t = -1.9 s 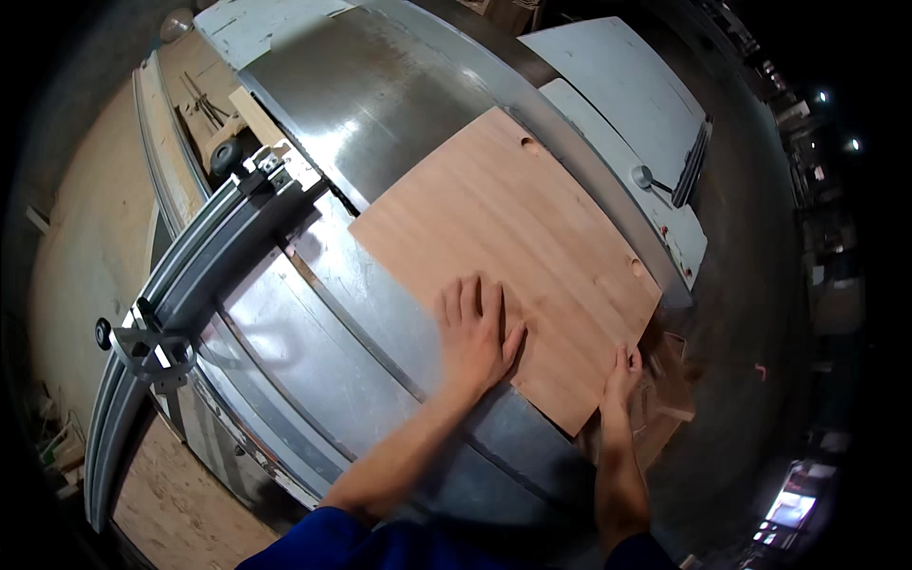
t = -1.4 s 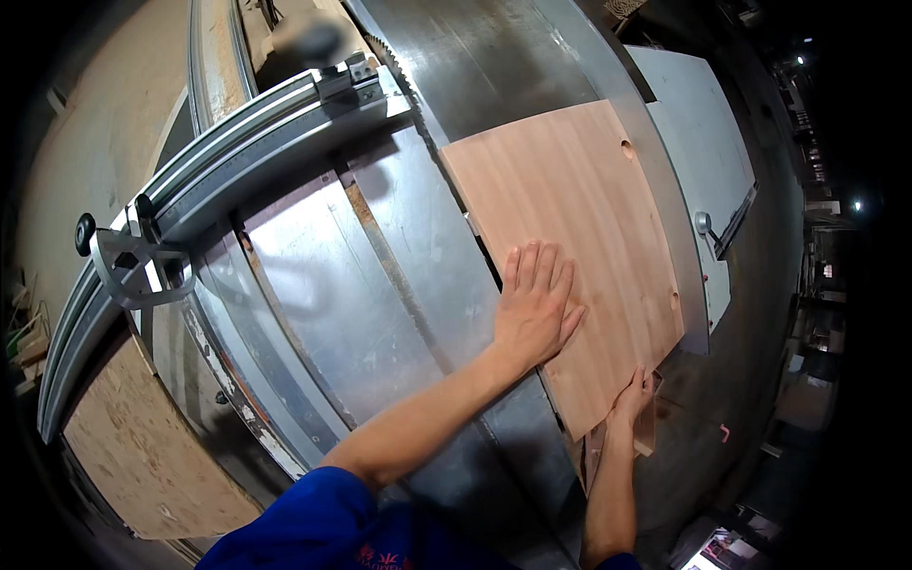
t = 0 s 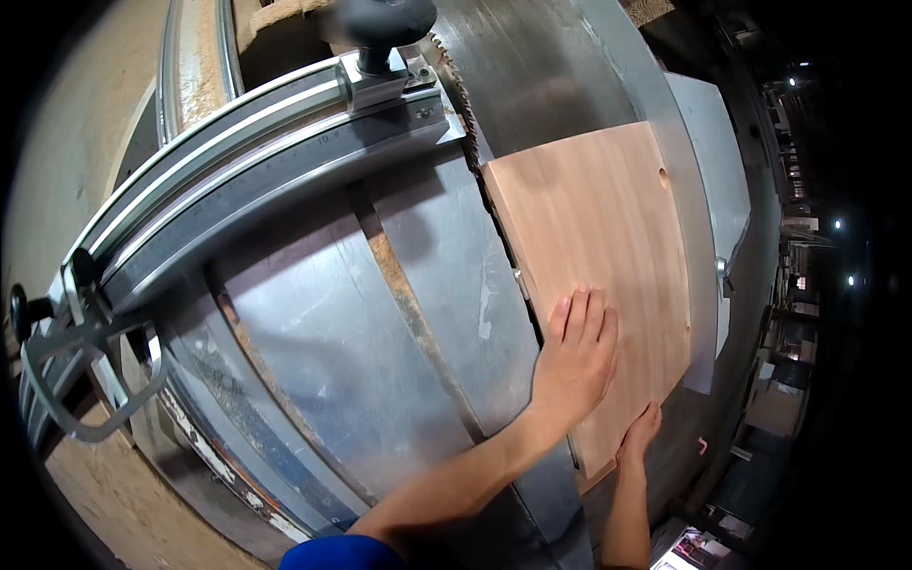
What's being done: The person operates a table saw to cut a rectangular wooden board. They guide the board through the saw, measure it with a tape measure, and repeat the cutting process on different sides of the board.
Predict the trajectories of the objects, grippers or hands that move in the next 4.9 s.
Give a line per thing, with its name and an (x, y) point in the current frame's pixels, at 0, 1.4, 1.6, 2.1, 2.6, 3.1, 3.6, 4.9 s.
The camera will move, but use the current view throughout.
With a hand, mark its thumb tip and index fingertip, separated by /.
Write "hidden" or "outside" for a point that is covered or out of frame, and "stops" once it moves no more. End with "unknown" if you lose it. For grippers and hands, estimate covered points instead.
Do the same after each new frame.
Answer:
rectangular wooden board with two hinge holes: (596, 271) (598, 286) (597, 284) (590, 284) (688, 422) outside (491, 475) hidden
left hand: (612, 353)/(610, 311) (620, 395)/(617, 356) (619, 398)/(621, 359) (615, 395)/(614, 356) (602, 423)/(611, 385) (497, 462)/(501, 428) (440, 394)/(452, 356) outside
right hand: (655, 401)/(648, 398) (654, 434)/(650, 430) (656, 440)/(651, 436) (653, 432)/(643, 427) (647, 463)/(633, 462) (553, 549)/(566, 540) (540, 529)/(558, 519) outside

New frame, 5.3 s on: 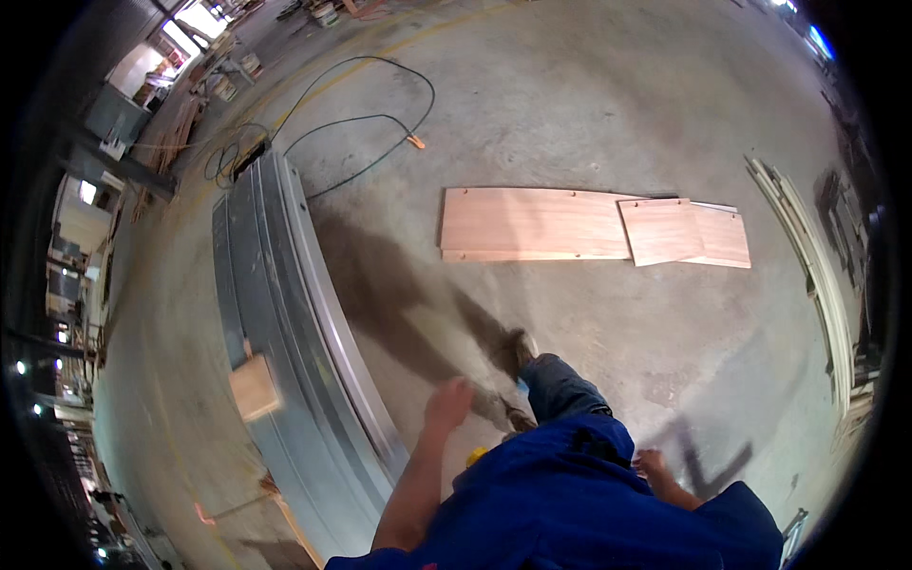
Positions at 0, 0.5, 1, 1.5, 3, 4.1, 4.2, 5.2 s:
orange air blow gun with hose: (416, 141) (416, 141) (416, 141) (421, 165) outside hidden hidden outside
left hand: (469, 386)/(465, 384) (382, 237)/(381, 245) (406, 147)/(405, 146) (418, 163)/(422, 161) outside unknown
right hand: (639, 448)/(636, 453) (551, 290)/(547, 298) (450, 204)/(444, 214) (437, 165)/(434, 173) (495, 553)/(489, 550) outside outside outside

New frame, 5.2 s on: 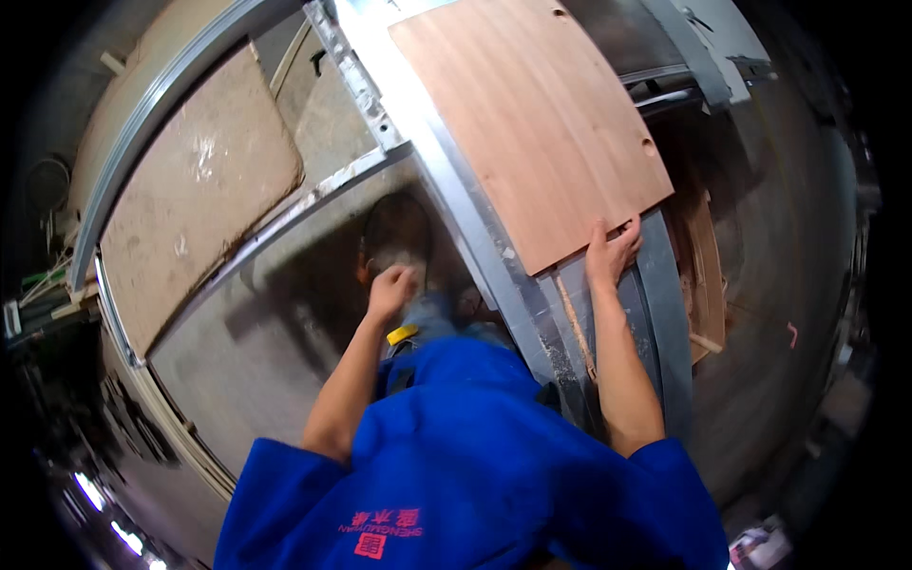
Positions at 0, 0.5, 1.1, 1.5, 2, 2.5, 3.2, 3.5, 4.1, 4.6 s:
rectangular wooden board with two hinge holes: (534, 121) (544, 132) (528, 105) (533, 104) (520, 103) (600, 90) (613, 70) (621, 70) (644, 62) (657, 60)
metal sliding saw table with crosscut fence: (570, 306) (570, 306) (570, 306) (570, 306) (570, 306) (570, 306) (504, 148) (510, 148) (555, 154) (539, 143)
left hand: (412, 271)/(416, 277) (488, 279)/(489, 282) (454, 216)/(447, 201) (456, 232)/(456, 216) (400, 198)/(392, 185) (543, 170)/(533, 128) (458, 73)/(421, 47) (463, 63)/(424, 37) (599, 112)/(582, 76) (671, 135)/(643, 95)
right hand: (598, 219)/(637, 215) (624, 227)/(649, 217) (625, 231)/(649, 216) (615, 259)/(639, 246) (600, 258)/(631, 251) (645, 199)/(661, 212) (673, 167)/(662, 172) (680, 162)/(670, 163) (694, 139)/(684, 144) (701, 133)/(689, 135)

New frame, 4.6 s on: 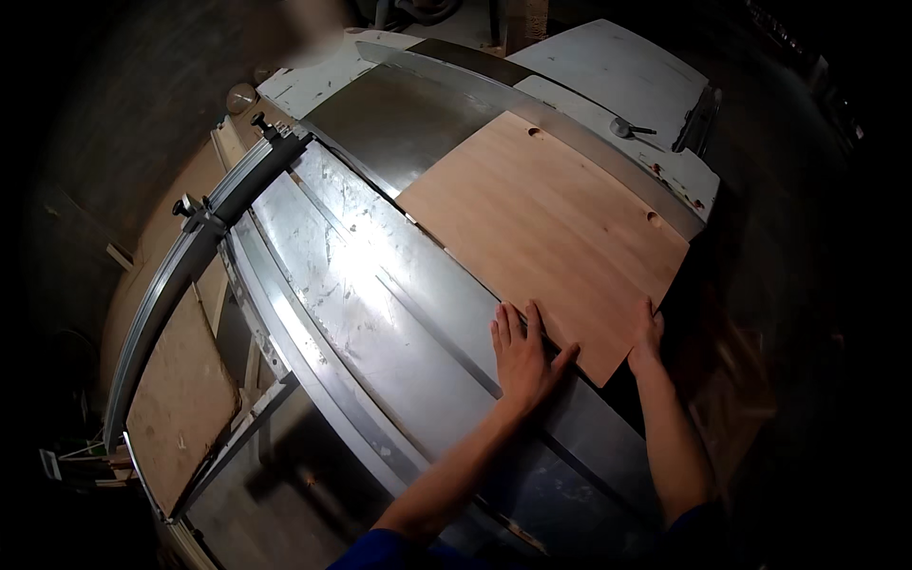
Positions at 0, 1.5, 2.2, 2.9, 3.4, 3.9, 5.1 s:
rectangular wooden board with two hinge holes: (549, 235) (505, 222) (495, 211) (490, 206) (471, 184) (459, 167) (444, 156)
metal sliding saw table with crosscut fence: (449, 385) (449, 385) (449, 385) (449, 385) (449, 385) (449, 385) (397, 333)
left hand: (574, 344)/(527, 303) (504, 306)/(460, 258) (491, 289)/(447, 245) (493, 296)/(455, 258) (489, 301)/(449, 253) (354, 288)/(327, 269) (287, 296)/(262, 294)
right hand: (647, 295)/(639, 295) (597, 321)/(575, 283) (584, 304)/(562, 267) (576, 294)/(555, 259) (548, 263)/(527, 230) (534, 243)/(513, 211) (522, 226)/(500, 193)

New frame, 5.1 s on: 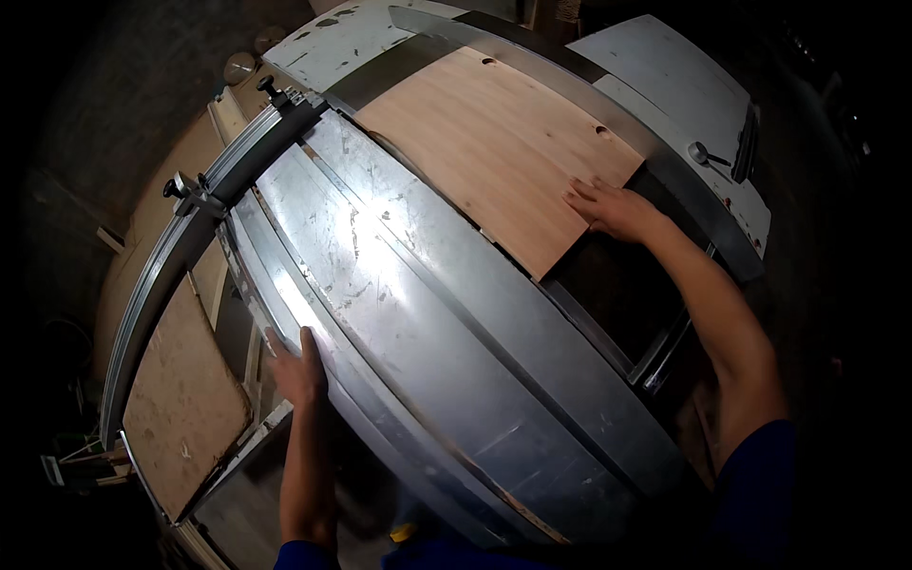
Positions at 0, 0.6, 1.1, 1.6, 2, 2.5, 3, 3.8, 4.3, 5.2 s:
rectangular wooden board with two hinge holes: (499, 150) (483, 141) (483, 141) (468, 133) (460, 129) (448, 124) (451, 123) (420, 108) (399, 100) (395, 97)
metal sliding saw table with crosscut fence: (449, 363) (443, 353) (447, 344) (445, 346) (448, 344) (447, 342) (444, 338) (427, 326) (414, 314) (400, 307)
left hand: (306, 333)/(270, 332) (301, 326)/(263, 318) (287, 322)/(282, 306) (284, 324)/(276, 308) (282, 321)/(275, 305) (281, 319)/(270, 306) (285, 313)/(270, 299) (290, 307)/(268, 299) (296, 309)/(267, 303) (298, 301)/(265, 306)
right hand: (593, 232)/(568, 196) (569, 207)/(541, 176) (566, 203)/(540, 174) (548, 187)/(520, 160) (537, 177)/(508, 153) (527, 169)/(497, 146) (526, 169)/(496, 145) (492, 147)/(462, 125) (468, 130)/(438, 111) (466, 120)/(456, 96)

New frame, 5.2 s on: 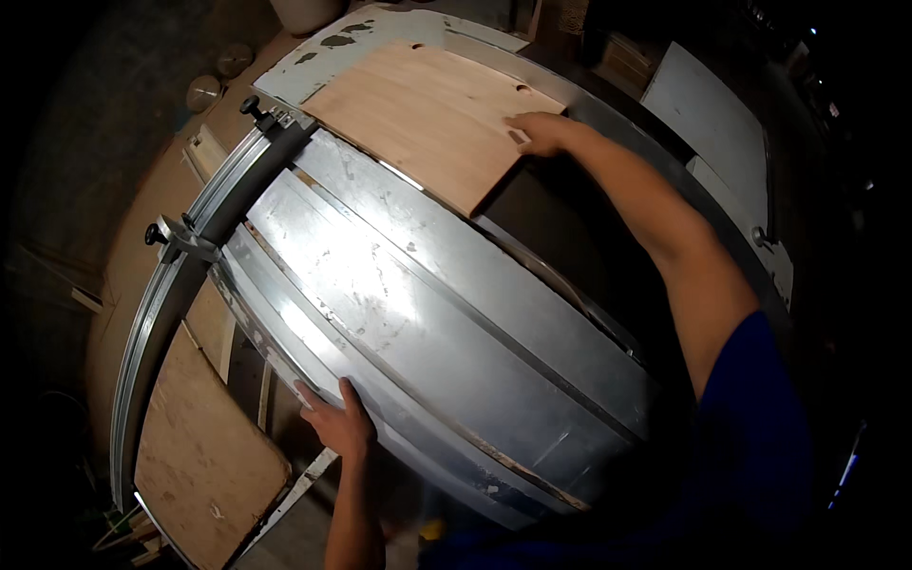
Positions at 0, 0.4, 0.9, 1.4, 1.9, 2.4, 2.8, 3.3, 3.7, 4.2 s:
rectangular wooden board with two hinge holes: (432, 117) (437, 123) (445, 121) (437, 44) (541, 255) (690, 555) outside (623, 557) (652, 525) (659, 530)
yellow tape measure: (432, 530) (432, 530) (432, 530) (432, 530) (432, 530) (432, 530) (432, 530) (447, 526) (455, 524) (461, 522)
metal sliding saw table with crosscut fence: (449, 363) (572, 417) stops
left hand: (346, 381)/(300, 385) (365, 155)/(366, 155) (366, 107)/(376, 119) (248, 53)/(268, 67) unknown
right hand: (521, 153)/(505, 120) (523, 136)/(540, 148) (542, 116)/(547, 141) (608, 27)/(594, 49) (800, 455)/(781, 422) outside outside outside (703, 543)/(707, 539) outside

